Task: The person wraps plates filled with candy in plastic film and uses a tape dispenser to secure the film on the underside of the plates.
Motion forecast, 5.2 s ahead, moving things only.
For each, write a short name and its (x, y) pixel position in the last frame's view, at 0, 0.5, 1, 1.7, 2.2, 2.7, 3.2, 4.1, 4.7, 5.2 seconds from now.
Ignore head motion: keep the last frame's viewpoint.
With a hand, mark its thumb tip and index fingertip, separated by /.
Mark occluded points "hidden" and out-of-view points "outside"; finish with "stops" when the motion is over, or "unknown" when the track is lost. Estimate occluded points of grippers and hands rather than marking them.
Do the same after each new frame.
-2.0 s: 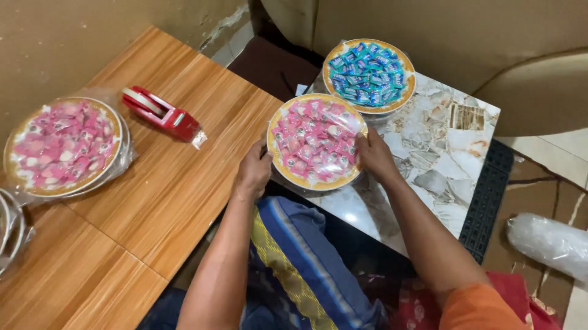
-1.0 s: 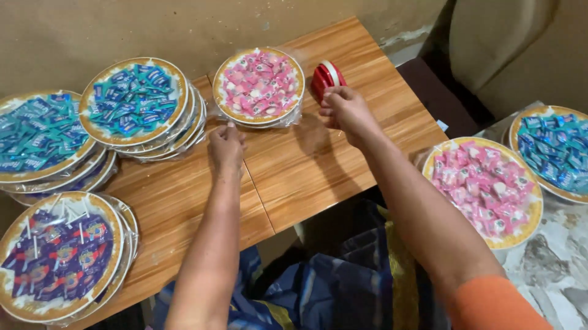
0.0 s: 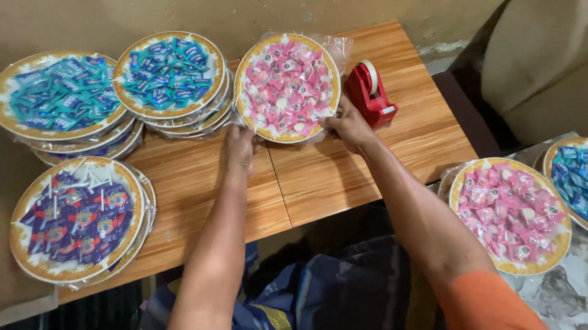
gold-rimmed plate of pink candy in plastic film: (288, 88) (270, 142) (274, 180) (275, 170) (271, 169) (262, 169) (262, 168) (267, 172) stops
left hand: (251, 129)/(246, 120) (230, 174)/(231, 168) (229, 183)/(235, 169) (226, 162)/(233, 156) (231, 157)/(214, 149) (254, 175)/(244, 145) (244, 153)/(231, 145) (253, 162)/(249, 147) (267, 161)/(268, 146) (282, 175)/(272, 153)
right hand: (312, 117)/(320, 99) (303, 147)/(306, 142) (320, 161)/(317, 150) (316, 163)/(306, 144) (314, 165)/(308, 149) (308, 182)/(302, 159) (296, 168)/(292, 148) (325, 181)/(313, 161) (302, 192)/(309, 192) (297, 183)/(307, 183)

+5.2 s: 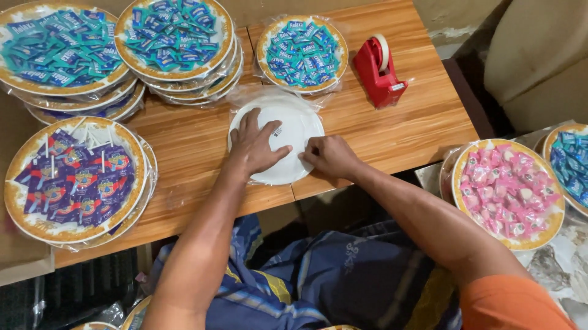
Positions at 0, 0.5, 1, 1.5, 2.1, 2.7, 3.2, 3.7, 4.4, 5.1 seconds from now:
left hand: (289, 146)/(278, 124) (296, 152)/(281, 121) (293, 152)/(280, 121) (294, 151)/(280, 121) (293, 150)/(281, 120) (293, 150)/(281, 121) (293, 151)/(281, 121) (293, 150)/(280, 122) (291, 150)/(280, 121) (300, 153)/(280, 122)
right hand: (302, 156)/(312, 157) (304, 152)/(305, 157) (399, 76)/(402, 78) (393, 80)/(394, 86) (397, 92)/(401, 92) (395, 93)/(401, 95) (394, 102)/(396, 104) (359, 127)/(353, 129) (313, 157)/(301, 151) (323, 142)/(305, 133)

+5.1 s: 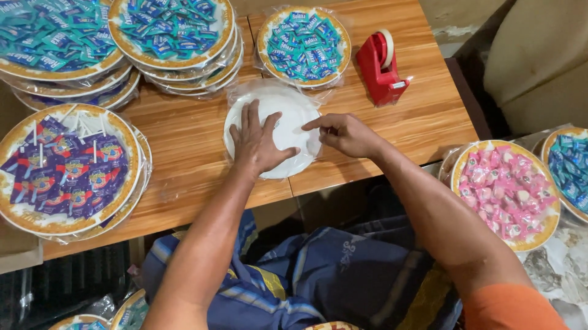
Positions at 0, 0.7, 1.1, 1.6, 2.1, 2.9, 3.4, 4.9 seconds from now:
gold-rimmed plate of pink candy in plastic film: (273, 132) (274, 133) (279, 144) (283, 146) (283, 145) (280, 145) (280, 139) (281, 129)
left hand: (298, 149)/(279, 116) (272, 131)/(261, 109) (258, 133)/(253, 114) (256, 128)/(261, 114) (263, 130)/(258, 118) (251, 127)/(242, 116) (249, 126)/(233, 118) (292, 146)/(279, 144)
right hand: (322, 138)/(305, 128) (322, 148)/(308, 119) (298, 138)/(295, 111) (293, 195)/(289, 162) (312, 160)/(296, 127) (337, 145)/(337, 149) (332, 124)/(331, 114) (298, 147)/(306, 147)

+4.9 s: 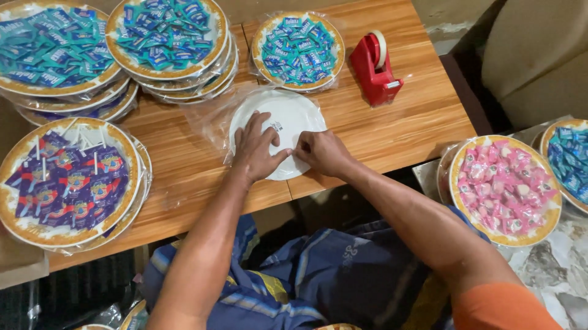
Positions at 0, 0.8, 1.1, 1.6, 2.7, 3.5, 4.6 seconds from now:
left hand: (289, 150)/(277, 149) (290, 151)/(270, 118) (288, 150)/(267, 115) stops
right hand: (295, 151)/(303, 150) (298, 146)/(304, 142) (402, 64)/(400, 67) (384, 75)/(386, 81) (388, 90)/(400, 93) (387, 102)/(392, 107) (310, 149)/(292, 148)

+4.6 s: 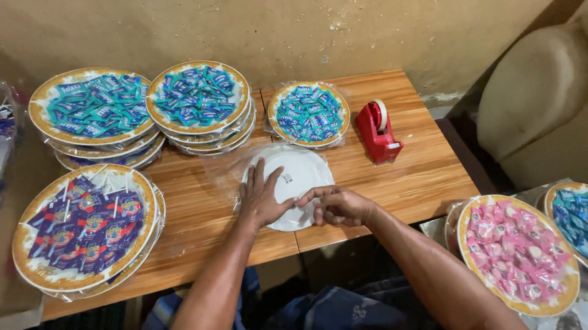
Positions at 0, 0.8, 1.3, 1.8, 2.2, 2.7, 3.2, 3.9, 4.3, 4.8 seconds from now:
left hand: (297, 199)/(281, 168) (303, 200)/(281, 168) (305, 200)/(282, 169) (301, 203)/(282, 170) (302, 201)/(281, 171) (293, 194)/(279, 170) (283, 190)/(258, 182) (274, 190)/(249, 178) (262, 191)/(245, 178) (262, 195)/(249, 191)
right hand: (318, 204)/(301, 202) (320, 208)/(301, 196) (325, 209)/(301, 198) (323, 211)/(301, 179) (336, 189)/(330, 186) (341, 196)/(343, 204) (322, 192)/(320, 166) (308, 206)/(306, 174) (301, 207)/(304, 196) (303, 198)/(301, 166)

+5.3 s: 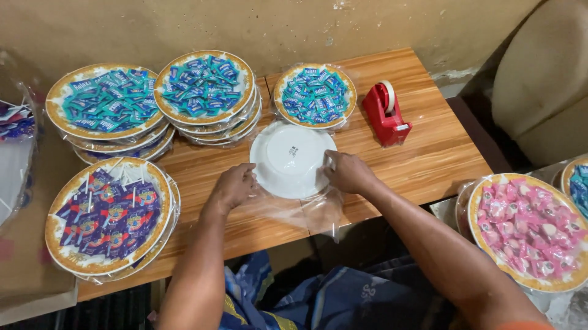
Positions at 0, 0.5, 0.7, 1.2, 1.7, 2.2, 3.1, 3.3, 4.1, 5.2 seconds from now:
left hand: (253, 181)/(257, 167) (259, 198)/(265, 178) (270, 196)/(273, 190) (270, 175)/(279, 178) (272, 159)/(270, 172) (265, 165)/(272, 171) (252, 165)/(265, 167) (261, 168)/(264, 161) (265, 175)/(264, 171) (264, 186)/(261, 171)
right hand: (324, 171)/(325, 155) (351, 170)/(332, 153) (334, 200)/(322, 174) (345, 168)/(340, 160) (353, 151)/(352, 158) (353, 154)/(350, 159) (352, 147)/(351, 135) (349, 147)/(354, 130) (346, 156)/(345, 154) (337, 170)/(333, 158)

